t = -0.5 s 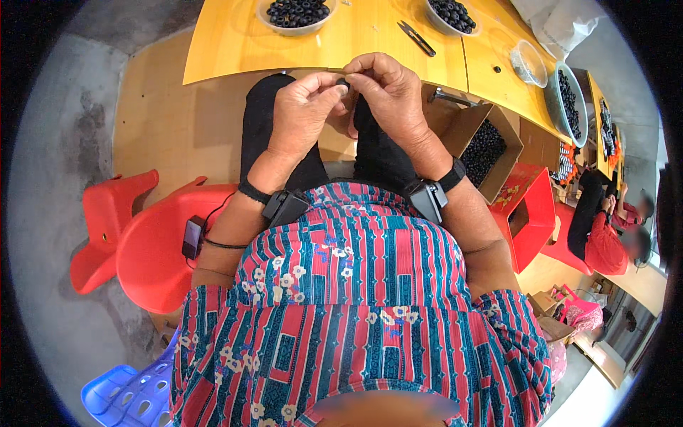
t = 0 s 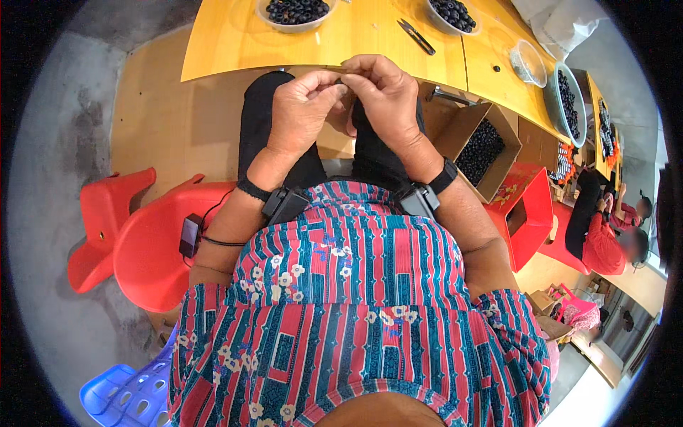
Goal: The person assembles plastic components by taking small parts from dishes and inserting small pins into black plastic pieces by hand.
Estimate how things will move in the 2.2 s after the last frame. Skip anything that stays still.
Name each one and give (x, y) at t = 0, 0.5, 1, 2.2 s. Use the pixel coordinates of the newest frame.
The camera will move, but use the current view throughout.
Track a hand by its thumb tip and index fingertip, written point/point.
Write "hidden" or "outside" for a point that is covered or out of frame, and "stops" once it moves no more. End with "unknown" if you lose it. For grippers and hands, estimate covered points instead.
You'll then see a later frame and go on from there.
right hand: (351, 80)/(351, 69) (357, 72)/(342, 70) (357, 74)/(347, 92) (348, 90)/(337, 90)

